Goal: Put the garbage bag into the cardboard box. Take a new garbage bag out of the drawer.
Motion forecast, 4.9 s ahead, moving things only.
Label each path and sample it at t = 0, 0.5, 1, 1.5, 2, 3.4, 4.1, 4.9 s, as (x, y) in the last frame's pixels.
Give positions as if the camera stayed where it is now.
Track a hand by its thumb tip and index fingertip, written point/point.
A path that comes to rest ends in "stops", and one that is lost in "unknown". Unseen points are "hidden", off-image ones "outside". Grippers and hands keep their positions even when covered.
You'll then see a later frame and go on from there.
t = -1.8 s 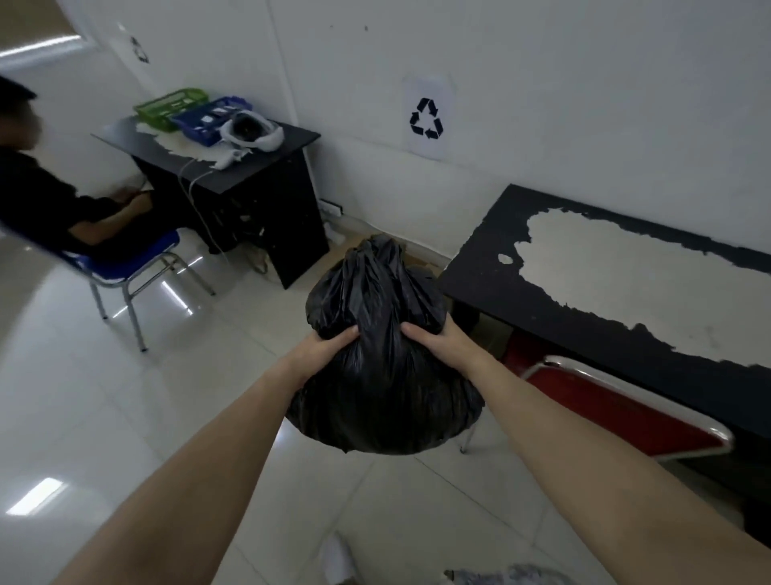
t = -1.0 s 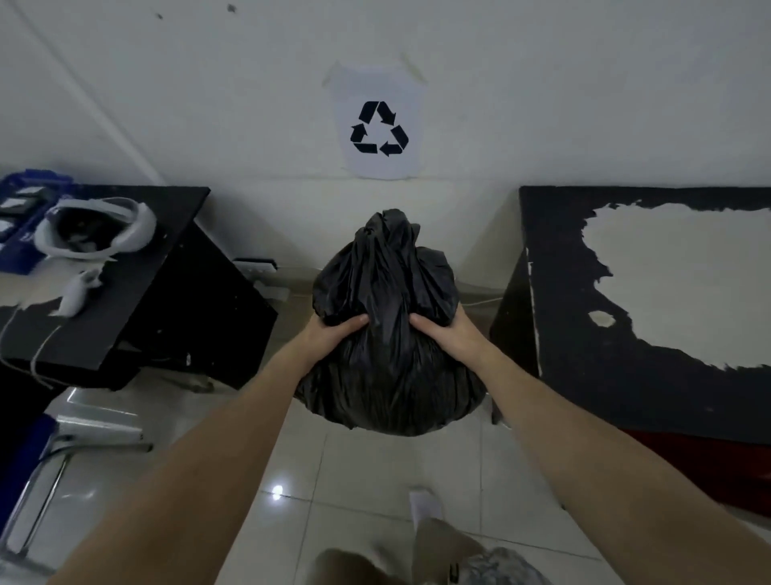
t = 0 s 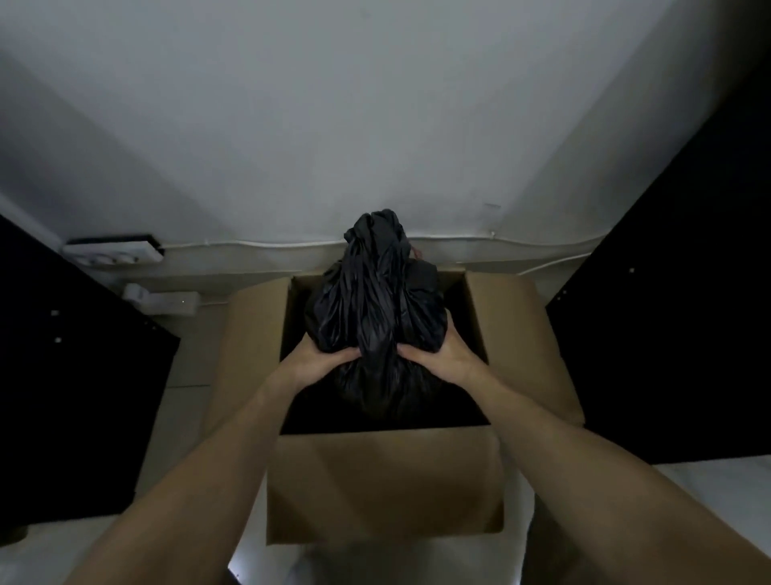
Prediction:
full tied black garbage bag: (379, 316) (389, 393) (569, 351) (569, 351) (569, 351) hidden hidden hidden
left hand: (370, 349)/(341, 313) (363, 370)/(330, 315) (364, 356)/(324, 308) unknown
right hand: (393, 347)/(424, 297) (391, 363)/(421, 309) (413, 339)/(430, 312) unknown

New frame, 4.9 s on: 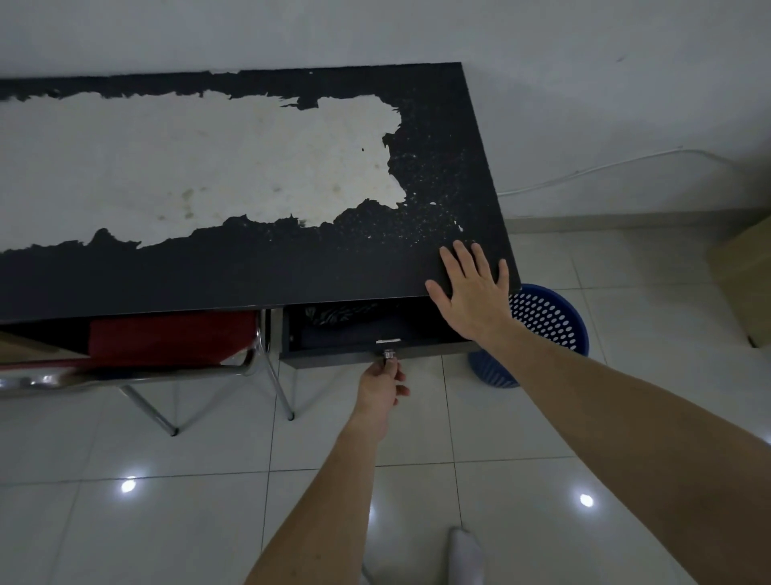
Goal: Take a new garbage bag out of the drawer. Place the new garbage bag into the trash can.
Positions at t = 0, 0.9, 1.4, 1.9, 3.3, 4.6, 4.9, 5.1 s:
empty black garbage bag: (341, 315) (341, 315) (358, 334) (399, 273) (366, 218) (361, 179) (390, 161) (403, 154)
black desk drawer: (376, 334) (382, 349) (383, 349) (366, 352) (368, 312) stops
left hand: (391, 362)/(400, 369) (393, 393)/(403, 400) (393, 394)/(403, 402) (395, 395)/(403, 404) (385, 313)/(393, 324) (251, 129)/(285, 149) (251, 137)/(244, 147) (268, 42)/outside
right hand: (432, 280)/(447, 250) (383, 329)/(412, 325) (377, 325)/(382, 328) (422, 286)/(428, 257) (431, 287)/(458, 250) (353, 197)/(458, 92) (444, 118)/(454, 56) (466, 106)/(460, 37)

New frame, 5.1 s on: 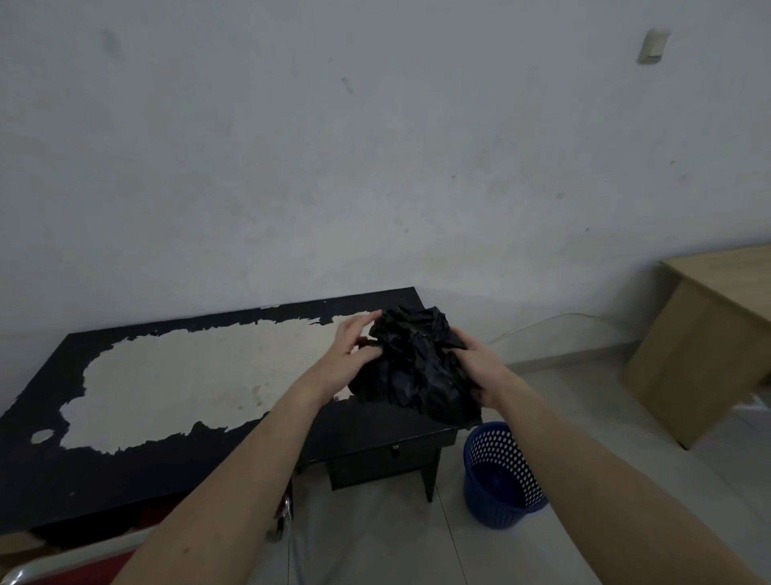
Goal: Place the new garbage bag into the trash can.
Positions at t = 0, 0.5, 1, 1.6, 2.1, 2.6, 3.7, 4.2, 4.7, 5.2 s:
empty black garbage bag: (413, 364) (411, 381) (445, 360) (403, 366) (444, 378) (395, 437) (422, 402) (393, 421) (461, 415) (581, 422)
left hand: (384, 350)/(386, 318) (372, 322)/(373, 337) (433, 367)/(421, 313) (385, 335)/(395, 360) (392, 356)/(392, 369) (412, 343)/(419, 356) (327, 368)/(327, 355) (403, 381)/(415, 373) (478, 337)/(465, 377) (582, 370)/(573, 369)
right hand: (435, 351)/(429, 329) (445, 366)/(441, 355) (482, 363)/(493, 370) (441, 392)/(441, 355) (479, 351)/(466, 365) (418, 370)/(418, 358) (516, 379)/(511, 363) (425, 355)/(413, 387) (482, 395)/(473, 382) (615, 363)/(604, 361)

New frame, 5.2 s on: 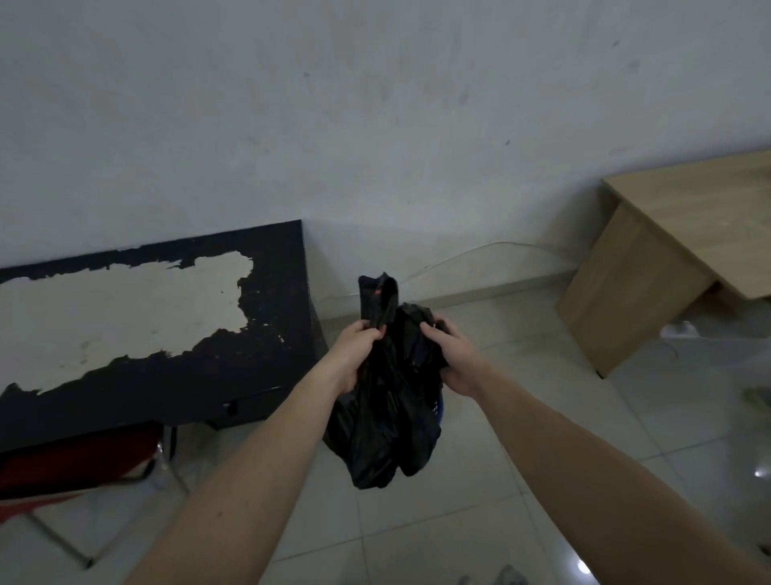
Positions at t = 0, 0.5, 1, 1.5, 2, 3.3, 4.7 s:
empty black garbage bag: (388, 388) (404, 355) (396, 401) (411, 402) (405, 389) stops
left hand: (386, 333)/(385, 330) (401, 339)/(395, 329) (392, 375)/(395, 370) (401, 380)/(403, 376) (366, 381)/(365, 378) (371, 363)/(369, 370) (362, 410)/(362, 413)
right hand: (420, 326)/(417, 322) (420, 349)/(421, 334) (418, 410)/(418, 408) (414, 375)/(411, 374) (434, 366)/(427, 376) (420, 358)/(421, 359) (438, 402)/(436, 403)

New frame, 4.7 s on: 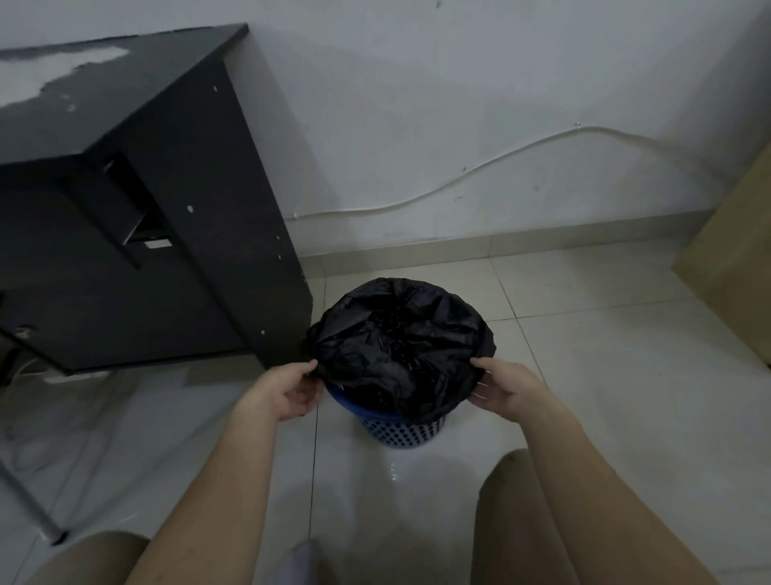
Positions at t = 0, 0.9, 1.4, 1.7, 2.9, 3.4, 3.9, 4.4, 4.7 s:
empty black garbage bag: (401, 346) (395, 364) (392, 360) (394, 355) (401, 338) (415, 338) (405, 338) (399, 336) (399, 345)
blue perforated trash can: (398, 404) hidden hidden hidden (398, 349) (411, 349) (403, 353) (396, 350) (395, 355)
left hand: (320, 366)/(323, 372) (316, 344)/(311, 354) (311, 347)/(315, 360) (314, 352)/(320, 354) (289, 329)/(290, 344) (323, 365)/(316, 381) (327, 353)/(330, 347) (310, 325)/(333, 334) (285, 337)/(294, 350)
right hand: (469, 364)/(465, 367) (459, 355)/(456, 368) (447, 382)/(449, 377) (439, 399)/(451, 392) (422, 417)/(413, 392) (405, 418)/(392, 395) (391, 448)/(397, 382) (407, 434)/(391, 404) (413, 441)/(390, 412)

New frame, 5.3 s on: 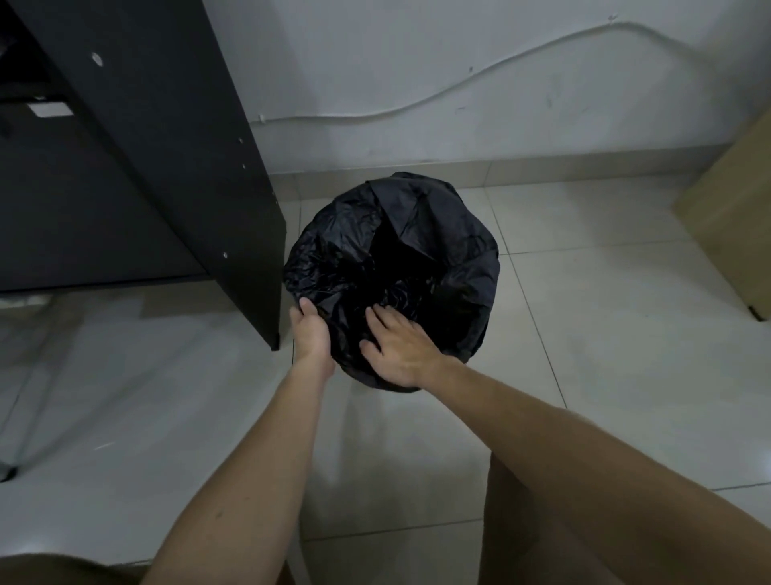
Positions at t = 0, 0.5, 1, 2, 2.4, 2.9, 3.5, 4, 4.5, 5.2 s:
empty black garbage bag: (393, 277) (408, 289) (407, 275) (421, 268) (416, 300) (422, 289) (422, 305) (416, 343) (396, 288) (395, 271)
blue perforated trash can: (393, 287) (406, 295) (407, 283) (417, 278) (411, 307) (416, 296) (419, 310) (413, 343) (396, 295) (393, 351)
left hand: (301, 302)/(296, 302) (314, 293)/(314, 287) (307, 243)/(311, 253) (322, 231)/(288, 248) (320, 258)/(319, 260) (325, 292)/(314, 304) (330, 250)/(332, 252) (332, 257)/(330, 254) (303, 251)/(289, 252) (323, 336)/(335, 323)
right hand: (359, 339)/(368, 306) (383, 336)/(399, 312) (366, 371)/(373, 332) (348, 342)/(355, 315) (321, 366)/(364, 304) (344, 366)/(358, 339) (390, 327)/(403, 321) (403, 330)/(396, 296) (459, 260)/(465, 243) (457, 333)/(444, 327)

